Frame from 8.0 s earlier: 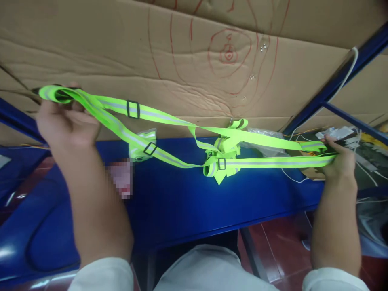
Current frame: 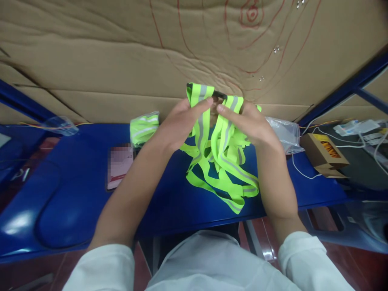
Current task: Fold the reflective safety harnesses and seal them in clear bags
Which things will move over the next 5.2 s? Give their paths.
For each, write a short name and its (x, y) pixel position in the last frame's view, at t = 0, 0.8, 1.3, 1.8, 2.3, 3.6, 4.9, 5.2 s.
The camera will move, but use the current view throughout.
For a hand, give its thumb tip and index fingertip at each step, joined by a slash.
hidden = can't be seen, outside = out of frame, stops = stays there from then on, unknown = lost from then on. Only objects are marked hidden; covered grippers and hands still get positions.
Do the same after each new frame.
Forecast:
neon yellow reflective safety harness: (218, 145) (214, 147) (220, 146) (217, 151) (218, 146) (218, 153) (217, 137) (220, 140)
left hand: (216, 98)/(220, 101) (225, 122)/(222, 106) (231, 138)/(230, 127) (231, 141)/(230, 130) (227, 141)/(229, 128) (232, 152)/(237, 125) (215, 90)/(219, 103) (225, 103)/(218, 115)
right hand: (219, 106)/(218, 109) (215, 96)/(207, 98) (227, 99)/(227, 111) (224, 105)/(220, 111) (220, 117)/(221, 85) (239, 122)/(219, 95) (221, 107)/(215, 95) (228, 95)/(219, 93)

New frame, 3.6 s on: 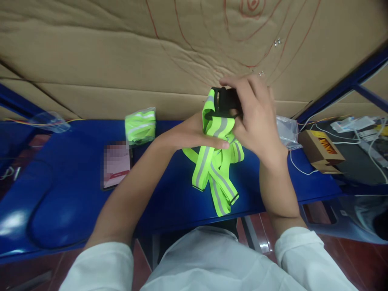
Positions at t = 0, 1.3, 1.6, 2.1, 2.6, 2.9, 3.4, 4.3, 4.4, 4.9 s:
neon yellow reflective safety harness: (216, 150) (216, 133) (219, 136) (215, 136) (220, 135) (223, 138) (217, 150) (230, 133) (230, 135) (215, 141)
left hand: (232, 149)/(236, 120) (214, 83)/(218, 97) (225, 97)/(217, 110) (227, 114)/(223, 93) (232, 131)/(230, 117) (235, 150)/(237, 134) (230, 143)/(230, 131) (240, 153)/(239, 149) (240, 154)/(238, 148) (234, 137)/(229, 128)
right hand: (238, 118)/(218, 89) (220, 101)/(213, 89) (228, 89)/(218, 88) (224, 97)/(220, 103) (226, 98)/(244, 119) (234, 96)/(236, 107) (214, 129)/(209, 109) (243, 95)/(236, 105) (239, 100)/(233, 107) (212, 124)/(210, 111)

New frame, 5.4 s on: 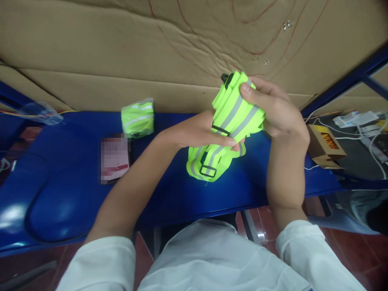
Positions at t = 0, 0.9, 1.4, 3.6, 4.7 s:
neon yellow reflective safety harness: (229, 124) (216, 128) (220, 131) (269, 78) (230, 120)
left hand: (243, 149)/(241, 140) (230, 139)/(232, 131) (233, 141)/(237, 133) (224, 110)/(232, 91) (235, 142)/(239, 126)
right hand: (236, 91)/(231, 94) (211, 117)/(213, 100) (218, 113)/(212, 91) (330, 23)/(297, 77) (248, 73)/(239, 93)

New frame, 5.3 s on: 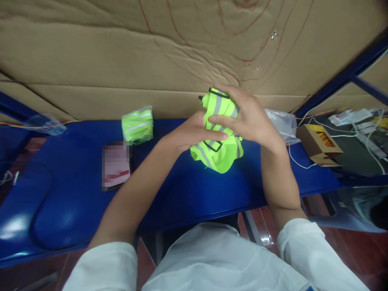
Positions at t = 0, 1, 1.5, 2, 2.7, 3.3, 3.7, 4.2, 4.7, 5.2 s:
neon yellow reflective safety harness: (217, 125) (232, 112) (225, 115) (215, 115) (215, 120) (224, 108) (239, 86) (215, 87) (213, 92) (212, 90)
left hand: (231, 139)/(231, 126) (241, 145)/(239, 136) (233, 145)/(234, 145) (228, 145)/(228, 137) (223, 143)/(220, 140) (224, 134)/(221, 136) (214, 117)/(214, 122) (209, 91)/(218, 85) (209, 96)/(211, 92) (208, 94)/(195, 96)
right hand: (209, 120)/(208, 89) (224, 102)/(227, 83) (224, 93)/(218, 105) (207, 132)/(206, 98) (210, 143)/(201, 104) (219, 116)/(222, 94) (235, 87)/(241, 78) (210, 95)/(218, 88) (213, 92)/(210, 90) (210, 97)/(214, 89)

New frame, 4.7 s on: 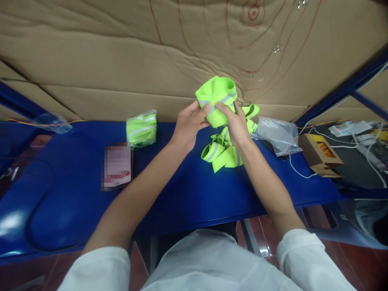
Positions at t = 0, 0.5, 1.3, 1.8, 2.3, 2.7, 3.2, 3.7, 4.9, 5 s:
neon yellow reflective safety harness: (217, 99) (216, 97) (264, 125) (327, 126) (309, 119) (236, 133) (215, 149) (212, 170) (208, 162) (206, 164)
clear plastic bag: (278, 135) (278, 135) (278, 135) (281, 136) (217, 141) (169, 176) (166, 158) (168, 162) stops
left hand: (214, 103)/(215, 100) (212, 101)/(200, 103) (188, 166)/(190, 162) (268, 136)/(270, 135) (196, 145)/(198, 143) (177, 192)/(176, 153) (189, 171)/(184, 136) (197, 177)/(207, 151) (207, 175)/(203, 147) (208, 178)/(205, 148)
right hand: (217, 100)/(214, 98) (214, 105)/(218, 97) (264, 129)/(272, 124) (322, 129)/(338, 124) (291, 128)/(308, 122) (230, 144)/(238, 131) (211, 153)/(217, 142) (209, 173)/(211, 163) (209, 154)/(209, 151) (207, 156)/(209, 152)

